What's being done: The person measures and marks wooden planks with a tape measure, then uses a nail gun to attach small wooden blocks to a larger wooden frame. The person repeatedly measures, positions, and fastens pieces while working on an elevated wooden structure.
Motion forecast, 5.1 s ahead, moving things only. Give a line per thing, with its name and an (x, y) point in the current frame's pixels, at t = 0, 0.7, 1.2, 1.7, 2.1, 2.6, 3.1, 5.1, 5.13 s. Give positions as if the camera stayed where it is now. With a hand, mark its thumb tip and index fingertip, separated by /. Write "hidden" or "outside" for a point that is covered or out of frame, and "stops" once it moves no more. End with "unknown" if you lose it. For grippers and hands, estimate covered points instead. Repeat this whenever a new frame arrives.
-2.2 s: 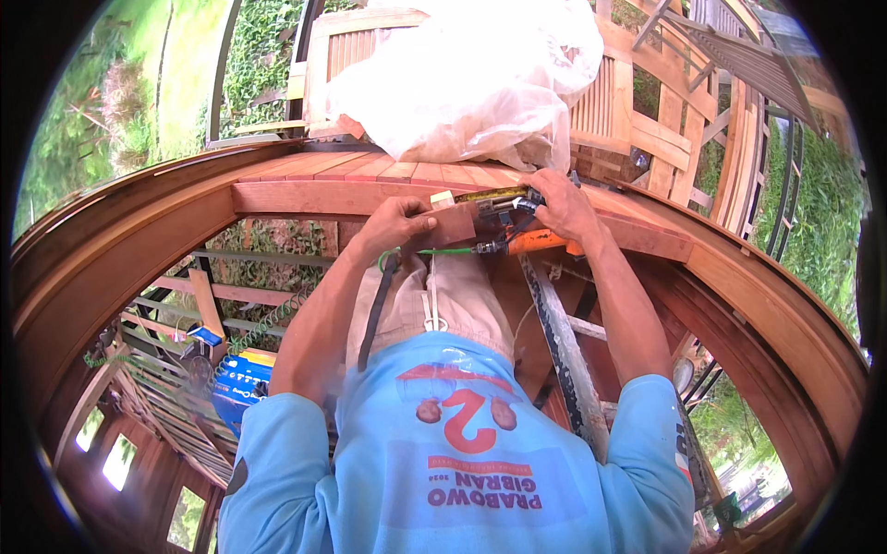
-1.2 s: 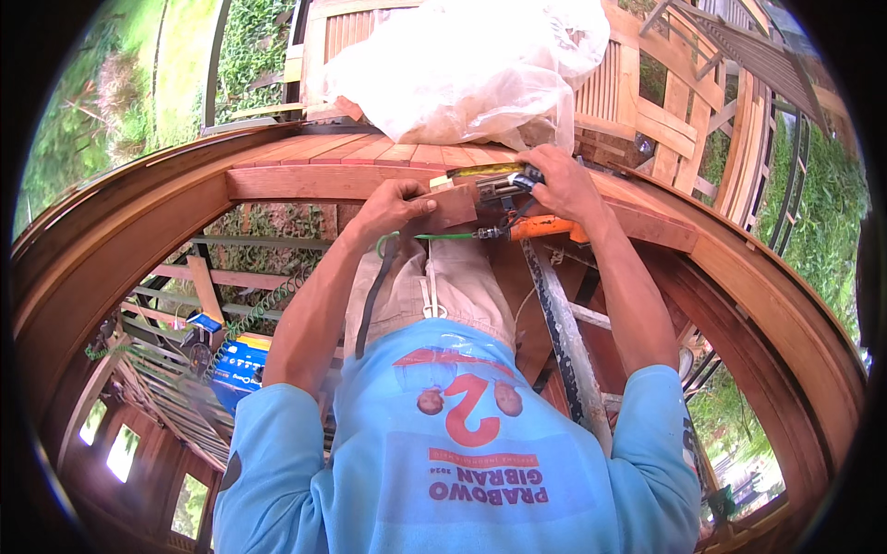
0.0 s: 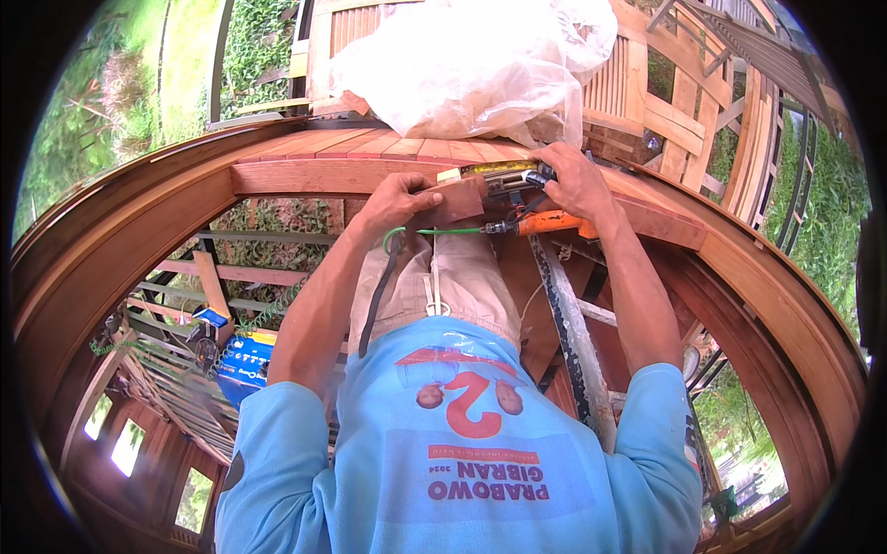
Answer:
black tape measure: (538, 176) (513, 175) stops
right hand: (550, 181)/(535, 154) (527, 177)/(509, 153) stops

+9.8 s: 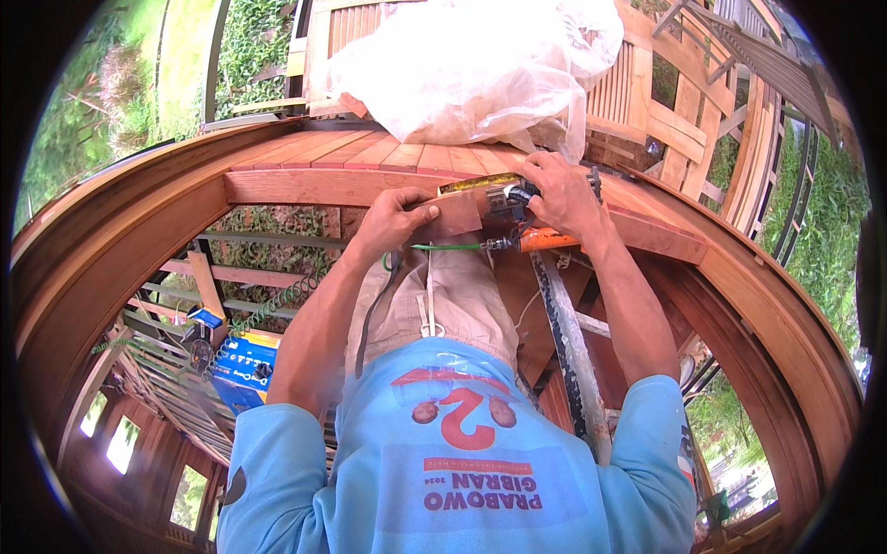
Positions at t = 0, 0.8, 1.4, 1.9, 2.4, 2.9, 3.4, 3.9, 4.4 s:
black tape measure: (521, 193) (522, 194) (524, 195) (535, 186) (547, 192) (514, 205) (497, 210) (494, 205) (490, 201)
right hand: (539, 194)/(519, 169) (539, 195)/(520, 168) (539, 198)/(523, 167) (545, 192)/(534, 162) (544, 196)/(538, 179) (520, 214)/(510, 190) (491, 210)/(481, 198) (490, 199)/(475, 194) (486, 199)/(476, 195)

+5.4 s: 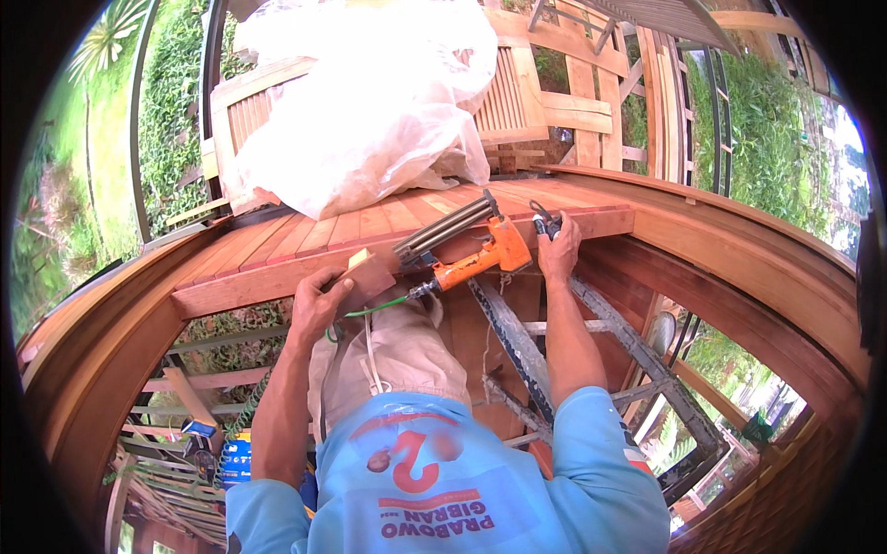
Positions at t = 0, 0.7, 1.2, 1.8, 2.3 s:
orange pneumatic nail gun: (478, 249) (478, 249) (478, 249) (467, 257) (464, 283)
right hand: (543, 232)/(564, 211) (547, 230)/(576, 212) (525, 261)/(528, 261) (488, 243)/(488, 239) (497, 257)/(491, 249)

